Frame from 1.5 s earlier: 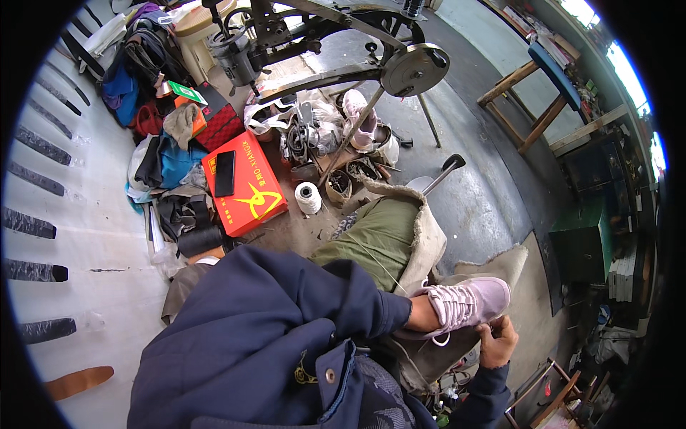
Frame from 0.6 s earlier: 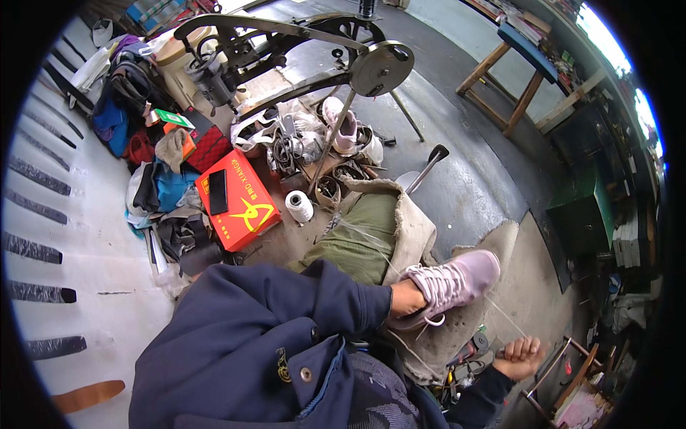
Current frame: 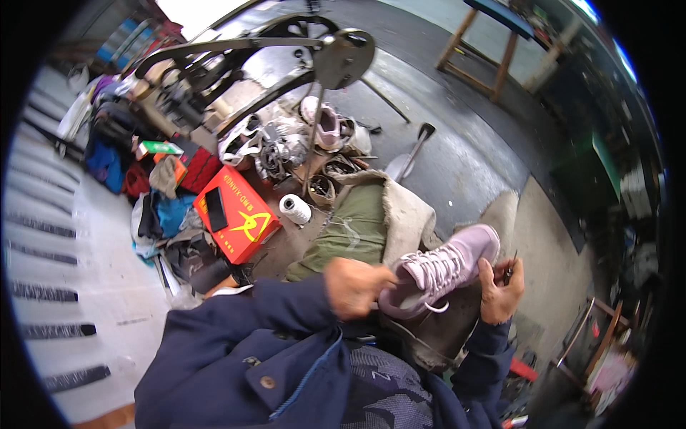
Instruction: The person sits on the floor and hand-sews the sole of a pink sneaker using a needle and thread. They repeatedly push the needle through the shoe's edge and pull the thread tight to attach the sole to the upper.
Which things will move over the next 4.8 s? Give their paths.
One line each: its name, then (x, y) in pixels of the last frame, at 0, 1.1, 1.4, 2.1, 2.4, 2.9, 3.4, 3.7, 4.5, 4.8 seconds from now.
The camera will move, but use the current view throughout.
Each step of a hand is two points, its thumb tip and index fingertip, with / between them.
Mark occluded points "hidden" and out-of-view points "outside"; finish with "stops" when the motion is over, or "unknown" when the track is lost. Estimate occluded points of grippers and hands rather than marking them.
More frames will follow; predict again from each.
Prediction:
pink sneaker with white laces: (442, 269) (448, 296) (460, 286) (443, 299) (435, 307) (434, 308) (436, 309) (439, 304) (447, 297) (446, 299)
metal stitching awl: (508, 272) (477, 297) (486, 280) (509, 291) (507, 292) (507, 293) (504, 294) (500, 294) (489, 294) (515, 310)
white sewing thread: (348, 231) (483, 272) (487, 265) (501, 280) (501, 283) (500, 285) (499, 284) (493, 278) (483, 273) (504, 277)
left hand: (373, 286)/(383, 280) (470, 274)/(487, 277) (485, 257)/(492, 253) (482, 277)/(494, 273) (486, 278)/(496, 275) (488, 280)/(498, 277) (492, 273)/(500, 271) (494, 263)/(500, 257) (494, 260)/(498, 253) (492, 257)/(496, 251)
right hand: (483, 260)/(498, 272) (475, 313)/(476, 293) (485, 290)/(485, 274) (510, 293)/(496, 290) (504, 295)/(495, 292) (508, 299)/(494, 294) (504, 299)/(489, 296) (503, 313)/(489, 314) (481, 292)/(479, 293) (509, 302)/(498, 302)

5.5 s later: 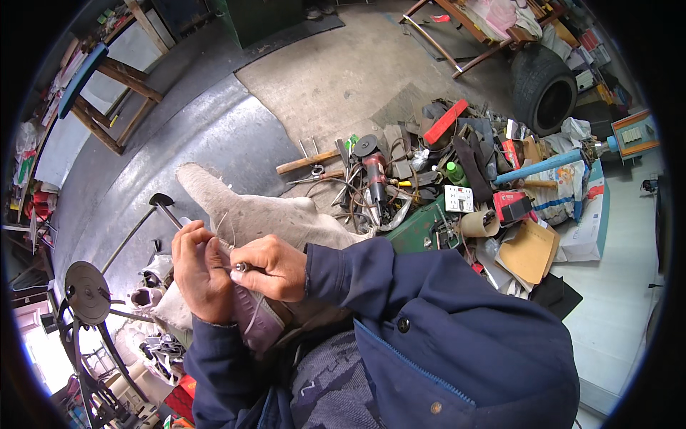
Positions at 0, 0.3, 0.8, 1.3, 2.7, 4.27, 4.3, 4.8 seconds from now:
pink sneaker with white laces: (249, 300) (235, 292) (230, 292) (231, 292) (232, 293) (223, 279) (223, 279) (232, 280)
metal stitching awl: (240, 267) (255, 267) (261, 253) (263, 248) (256, 233) (245, 236) (246, 235) (282, 205)
white sewing thread: (225, 227) (247, 229) (227, 351) (221, 365) (207, 359) (230, 229) (230, 230) (250, 221)
left hand: (211, 242)/(209, 237) (211, 269)/(195, 249) (225, 364)/(233, 362) (174, 397)/(188, 394) (224, 367)/(242, 378) (264, 305)/(260, 306) (263, 305)/(259, 305) (255, 309)/(249, 289)
right hand: (240, 280)/(242, 276) (247, 278)/(247, 273) (250, 265)/(261, 264) (252, 261)/(260, 263) (242, 261)/(253, 246) (239, 256)/(247, 239) (240, 255)/(246, 239) (286, 200)/(267, 177)

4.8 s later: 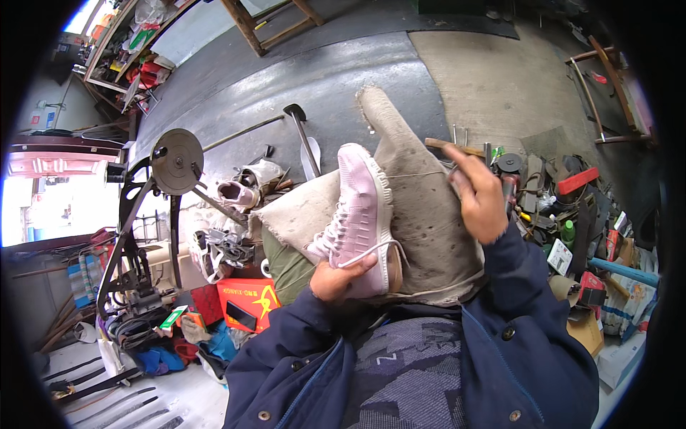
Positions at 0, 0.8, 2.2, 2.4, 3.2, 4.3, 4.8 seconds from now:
pink sneaker with white laces: (360, 220) (364, 218) (375, 210) (374, 209) (371, 200) (375, 204) (395, 181)
metal stitching awl: (451, 177) (419, 213) (422, 180) (421, 181) (421, 177) stops
left hand: (371, 258)/(368, 236) (380, 263)/(376, 234) (390, 250)/(399, 205) (390, 247)/(399, 204) (397, 257)/(393, 213) (359, 249)/(365, 234) (397, 217)/(408, 199)
right hand: (457, 175)/(450, 144) (429, 219)/(403, 191) (430, 187)/(426, 184) (424, 184)/(427, 184) (427, 184)/(421, 180) (431, 180)/(424, 176) (430, 175)/(425, 176)

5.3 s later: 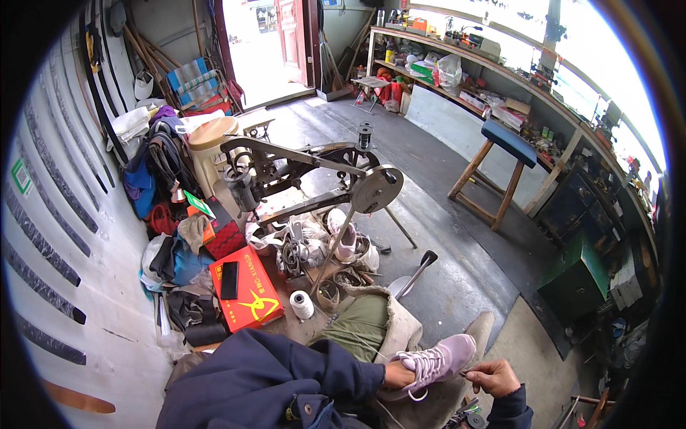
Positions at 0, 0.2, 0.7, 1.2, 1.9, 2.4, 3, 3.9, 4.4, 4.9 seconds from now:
pink sneaker with white laces: (434, 363) (435, 364) (436, 361) (436, 361) (432, 360) (430, 362) (417, 364) (411, 381) (411, 380) (404, 385)
metal stitching awl: (465, 373) (465, 374) (463, 372) (469, 372) (474, 387) (473, 376) (471, 363) (466, 386) (468, 384) (477, 384)
white sewing thread: hidden hidden hidden hidden (355, 321) (466, 364) (345, 377) (468, 372) (457, 376) (467, 375)
left hand: (410, 383)/(421, 384) (405, 384)/(414, 385) (416, 381)/(422, 381) (413, 383)/(422, 381) (414, 379)/(422, 377) (411, 380)/(420, 377) (328, 351)/(331, 349) (459, 366)/(468, 347) (457, 365)/(467, 347) (453, 368)/(456, 369)
right hand: (468, 376)/(466, 377) (467, 374)/(465, 376) (462, 375)/(463, 377) (450, 376)/(468, 378) (484, 387)/(475, 377) (476, 372)/(478, 381) (447, 358)/(464, 362) (459, 385)/(446, 399) (468, 385)/(451, 399) (479, 385)/(481, 377)

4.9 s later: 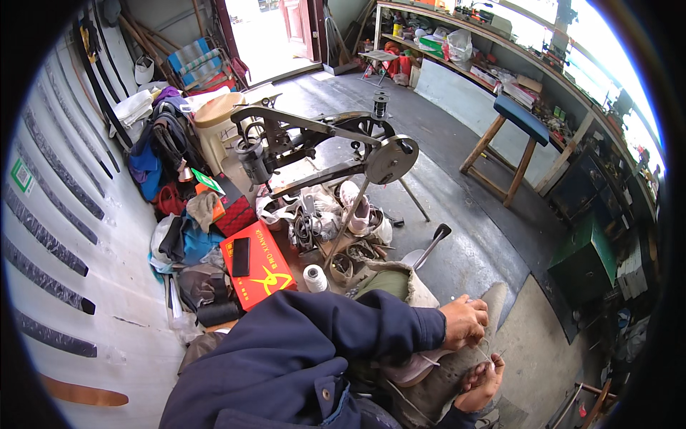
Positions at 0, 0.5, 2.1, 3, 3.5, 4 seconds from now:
pink sneaker with white laces: (420, 361) (419, 360) (438, 342) (439, 343) (432, 344) (437, 336)
metal stitching awl: (492, 363) (495, 358) (459, 347) (484, 346) (494, 340) (454, 346)
white sewing thread: (482, 353) (486, 346) (473, 332) (468, 331) (482, 318) (476, 324)
left hand: (469, 345)/(472, 346) (470, 342)/(472, 342) (462, 312)/(466, 309) (467, 310)/(467, 307) (467, 311)/(468, 309) (445, 303)/(458, 290)
right hand: (494, 363)/(496, 355) (495, 363)/(498, 352) (460, 354)/(459, 342) (476, 340)/(479, 331) (487, 338)/(477, 341) (446, 345)/(452, 349)

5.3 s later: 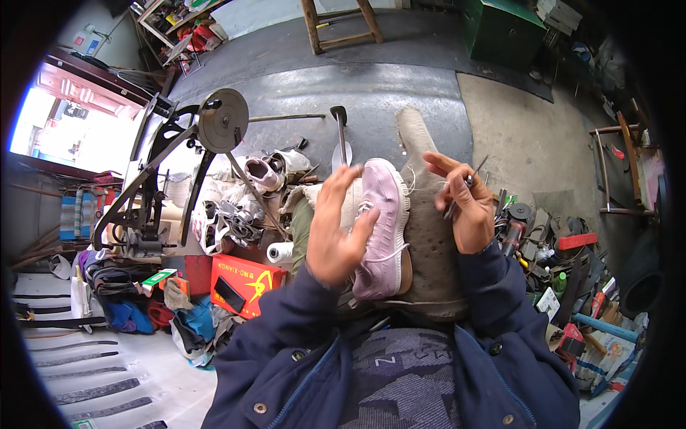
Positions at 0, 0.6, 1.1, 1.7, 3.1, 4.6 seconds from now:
metal stitching awl: (468, 180) (439, 209) (438, 228) (441, 219) (419, 227) (420, 219)
white sewing thread: (412, 177) (416, 177) (413, 186) (412, 187) (310, 264) (310, 297)
left hand: (372, 215)/(356, 172) (409, 207)/(394, 161) (408, 211)/(395, 158) (404, 194)/(392, 158) (313, 301)/(320, 283) (289, 317)/(299, 332)
right hand: (459, 172)/(446, 189) (417, 204)/(421, 218) (416, 223)/(421, 238) (418, 216)/(422, 231) (408, 229)/(418, 228) (408, 225)/(418, 224)

